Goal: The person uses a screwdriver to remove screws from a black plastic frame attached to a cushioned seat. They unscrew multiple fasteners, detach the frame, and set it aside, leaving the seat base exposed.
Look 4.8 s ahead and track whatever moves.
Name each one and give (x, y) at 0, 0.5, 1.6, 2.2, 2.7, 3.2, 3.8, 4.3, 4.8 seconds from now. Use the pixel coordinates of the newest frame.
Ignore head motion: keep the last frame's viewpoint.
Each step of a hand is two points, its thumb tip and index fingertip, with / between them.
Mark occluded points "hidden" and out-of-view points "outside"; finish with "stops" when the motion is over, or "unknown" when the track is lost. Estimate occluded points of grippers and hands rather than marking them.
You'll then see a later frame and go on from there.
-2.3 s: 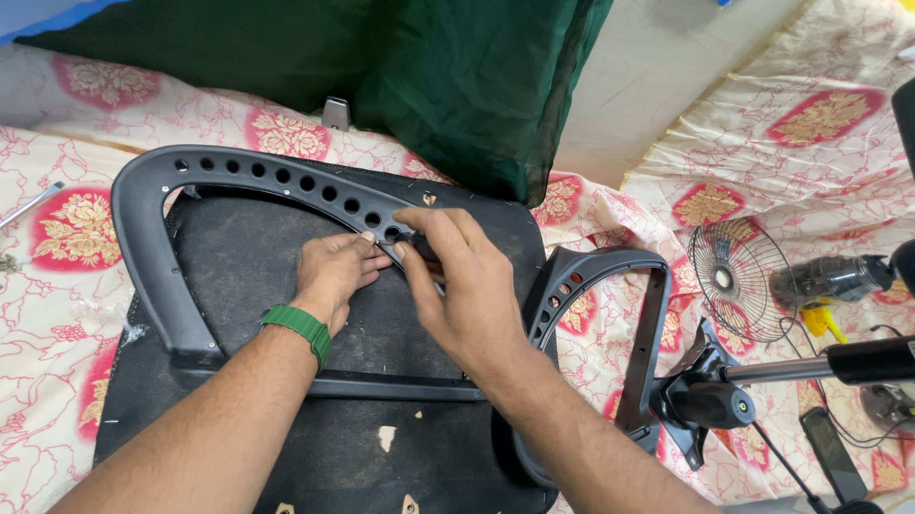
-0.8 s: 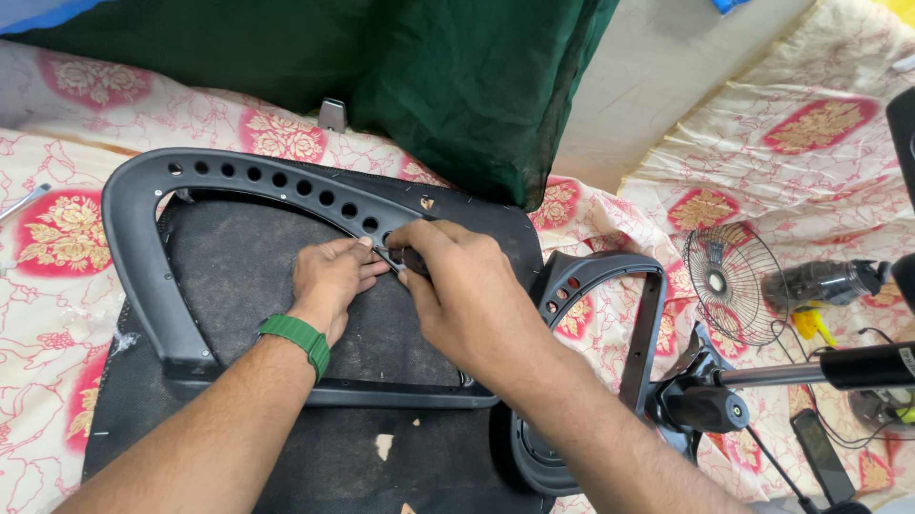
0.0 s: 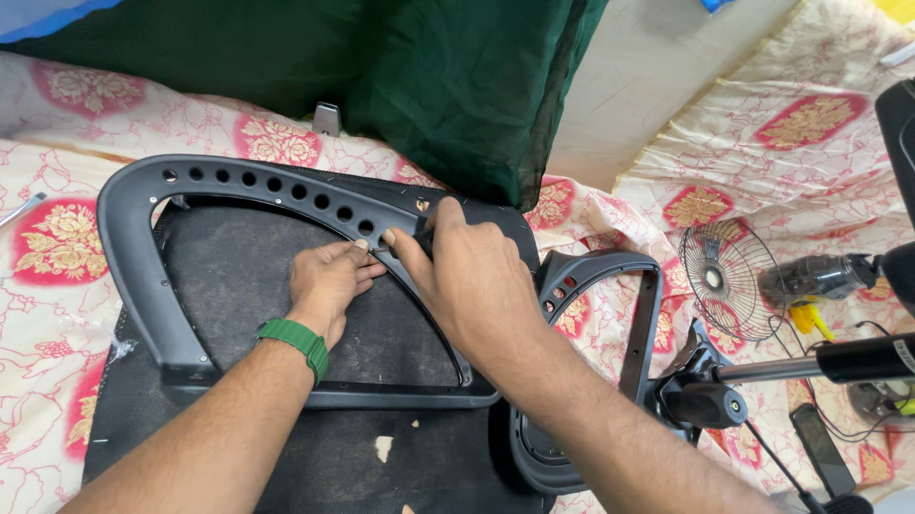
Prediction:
black-handled screwdriver: (423, 240) (424, 236) (400, 241) (377, 247) (396, 247) (415, 247) (504, 254) (521, 286) (501, 309)
black plastic armrest frame with holes: (302, 198) (299, 200) (298, 201) (299, 198) (300, 199) (301, 199) (323, 213) (347, 221) (347, 221)
left hand: (363, 242)/(371, 248) (361, 244)/(370, 250) (360, 245)/(369, 249) (363, 244)/(371, 248) (361, 249)/(369, 250) (360, 244)/(368, 249) (372, 250)/(371, 258) (374, 261)/(370, 274) (344, 333)/(337, 323)
right hand: (402, 247)/(444, 245) (410, 234)/(446, 237) (404, 259)/(405, 199) (408, 272)/(394, 237) (390, 256)/(406, 229) (395, 250)/(414, 228) (513, 256)/(516, 241) (551, 279)/(544, 278) (531, 300)/(527, 299)

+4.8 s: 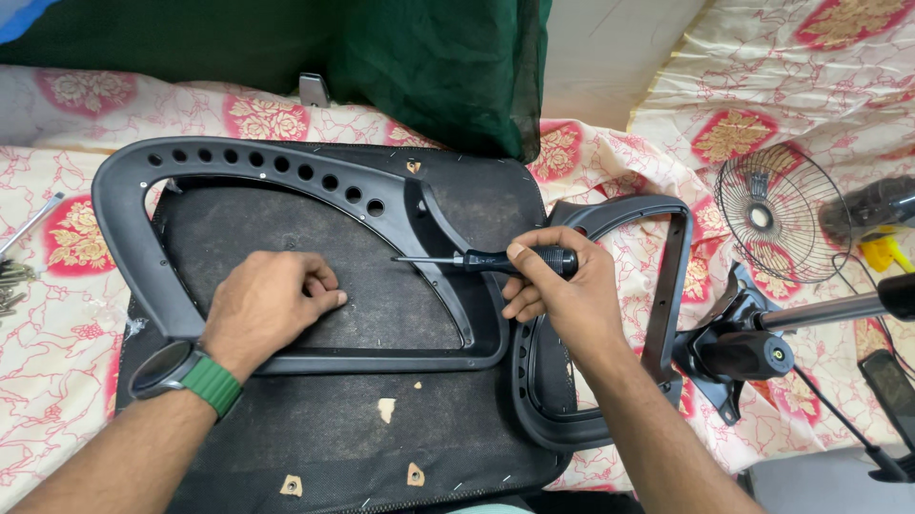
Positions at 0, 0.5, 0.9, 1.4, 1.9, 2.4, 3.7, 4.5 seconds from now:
black-handled screwdriver: (486, 261) (485, 262) (504, 262) (513, 268) (529, 275) (522, 274) (514, 274) (512, 273)
small silver screw: (346, 300) (354, 285) (396, 257) (413, 269) (446, 279) stops
left hand: (336, 299)/(330, 291) (348, 283)/(344, 282) (376, 258)/(385, 252) (399, 271)/(407, 261) (439, 285)/(445, 272) (447, 280)/(449, 269) stops
right hand: (515, 249)/(514, 249) (516, 249)/(514, 250) (538, 251)/(535, 249) (550, 253)/(546, 252) (546, 267)/(550, 266) (531, 271)/(540, 266) (517, 267)/(526, 265) (520, 266)/(530, 265)

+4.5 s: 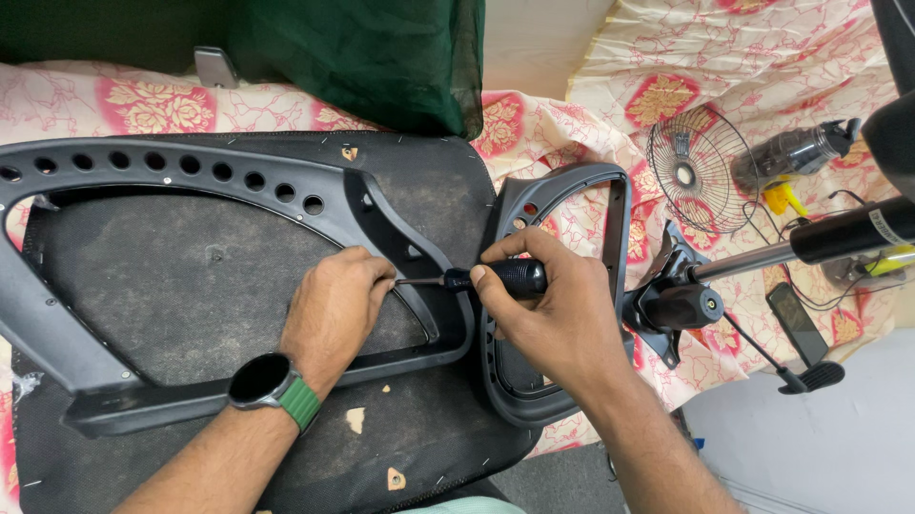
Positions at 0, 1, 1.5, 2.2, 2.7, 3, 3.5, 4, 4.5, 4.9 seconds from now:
black-handled screwdriver: (469, 280) (460, 277) (457, 278) (449, 267) (453, 273) (453, 272) (451, 271) stops
right hand: (477, 272)/(487, 269) (466, 268)/(481, 263) (462, 270)/(478, 262) (441, 260)/(467, 260) (454, 269)/(472, 260) (449, 269)/(470, 262) (446, 265)/(467, 259) (443, 266)/(464, 257) (436, 267)/(461, 260) (431, 261)/(456, 257)

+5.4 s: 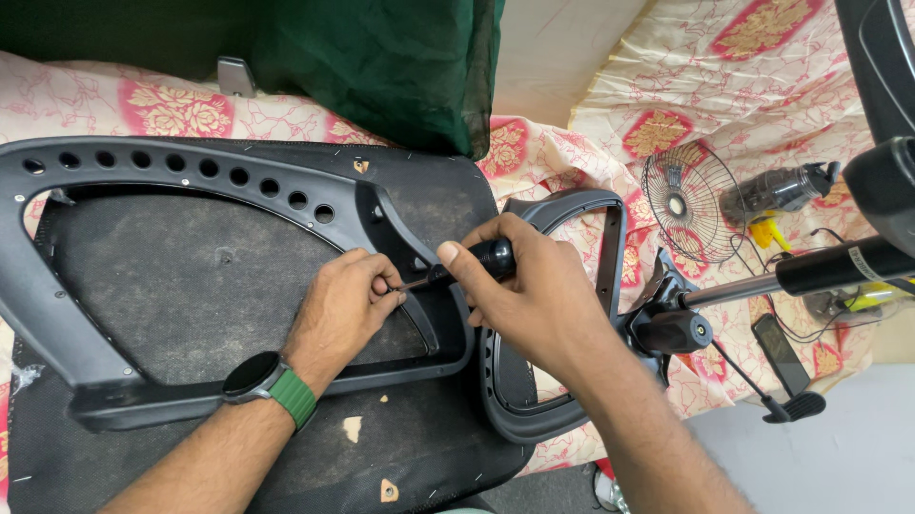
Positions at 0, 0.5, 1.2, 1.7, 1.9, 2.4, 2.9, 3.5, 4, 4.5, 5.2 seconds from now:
black-handled screwdriver: (455, 270) (456, 271) (433, 268) (451, 269) (438, 270) (440, 282) (453, 278) (453, 258) (441, 279) (429, 280) (437, 271)
right hand: (445, 257)/(473, 258) (436, 277)/(462, 251) (405, 278)/(426, 243) (424, 262)/(451, 238) (434, 286)/(442, 233) (438, 305)/(429, 259) (425, 275)/(466, 272) (429, 263)/(472, 269) (427, 288)/(472, 283) (439, 291)/(438, 269) (432, 280)/(462, 275)

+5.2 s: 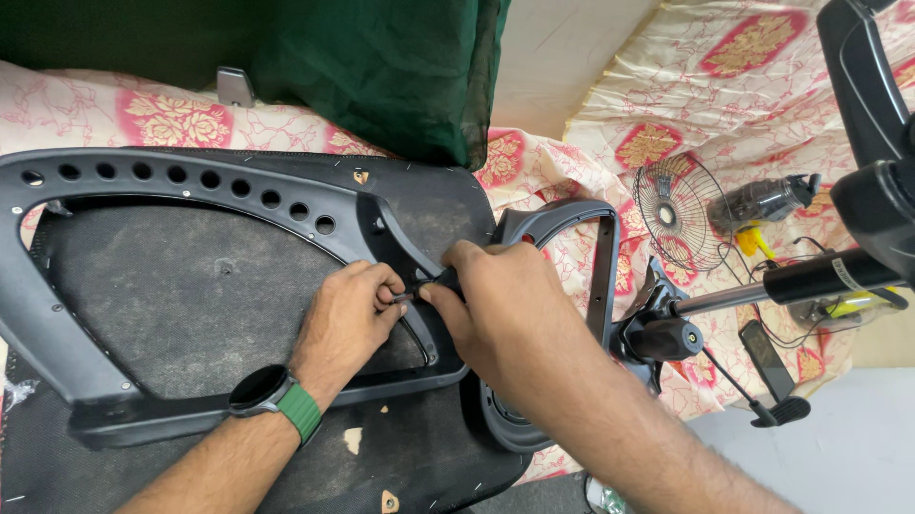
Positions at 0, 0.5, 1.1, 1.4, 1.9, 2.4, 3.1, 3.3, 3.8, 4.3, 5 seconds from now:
black-handled screwdriver: (439, 283) (435, 294) (430, 297) (439, 293) (426, 298) (407, 301) (402, 307) (420, 321) (444, 349) (425, 347) (274, 332)
left hand: (405, 310)/(399, 292) (403, 310)/(399, 293) (402, 310)/(398, 292) (403, 310)/(398, 291) (403, 308)/(400, 290) (402, 315)/(398, 292) (399, 316)/(396, 294) (370, 312)/(368, 291) (284, 350)/(287, 340) (339, 376)/(329, 371) (124, 301)/(126, 286)
right hand: (434, 292)/(463, 287) (438, 312)/(438, 281) (445, 313)/(434, 286) (439, 287)/(474, 295) (413, 312)/(451, 305) (467, 327)/(459, 321) (429, 347)/(433, 337) (452, 353)/(455, 347) (466, 371)/(459, 329) (427, 369)/(436, 332) (265, 347)/(286, 312)

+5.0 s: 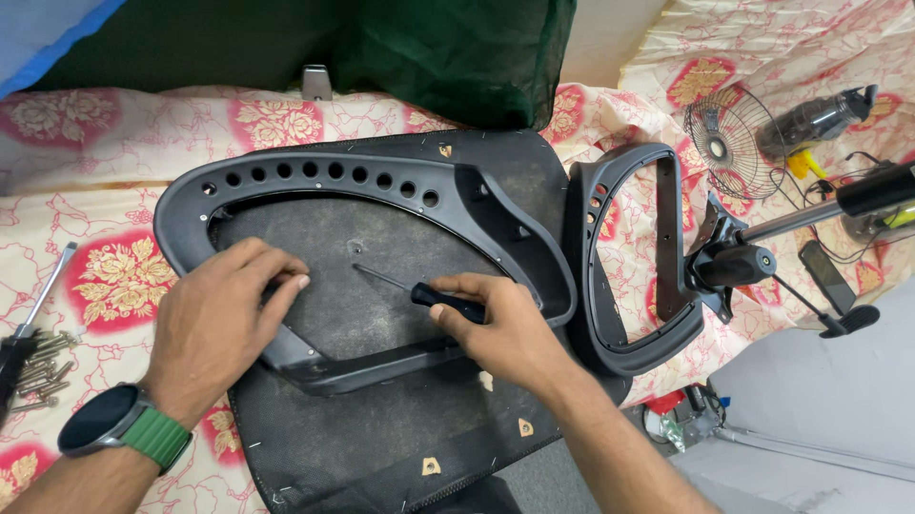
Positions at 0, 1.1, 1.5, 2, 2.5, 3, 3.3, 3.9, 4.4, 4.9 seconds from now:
black-handled screwdriver: (426, 296) (370, 294) (338, 295) (338, 298) (342, 300) (342, 301) (342, 300) (338, 301) (345, 301) (325, 301)
small silver screw: (307, 276) (245, 280) (224, 286) (232, 290) (237, 287) (237, 289) (234, 289) (246, 283) (246, 285) (235, 289)
left hand: (303, 283)/(298, 271) (242, 290)/(233, 282) (222, 298)/(212, 289) (232, 305)/(224, 298) (237, 297)/(222, 297) (242, 298)/(221, 299) (229, 292)/(144, 238) (237, 289)/(212, 254) (232, 292)/(166, 240) (224, 295)/(167, 243)
right hand: (427, 308)/(428, 279) (377, 315)/(382, 285) (342, 317)/(349, 285) (346, 324)/(352, 291) (349, 326)/(352, 294) (348, 326)/(354, 294) (347, 324)/(353, 290) (344, 327)/(353, 293) (355, 331)/(362, 298) (341, 333)/(339, 291)

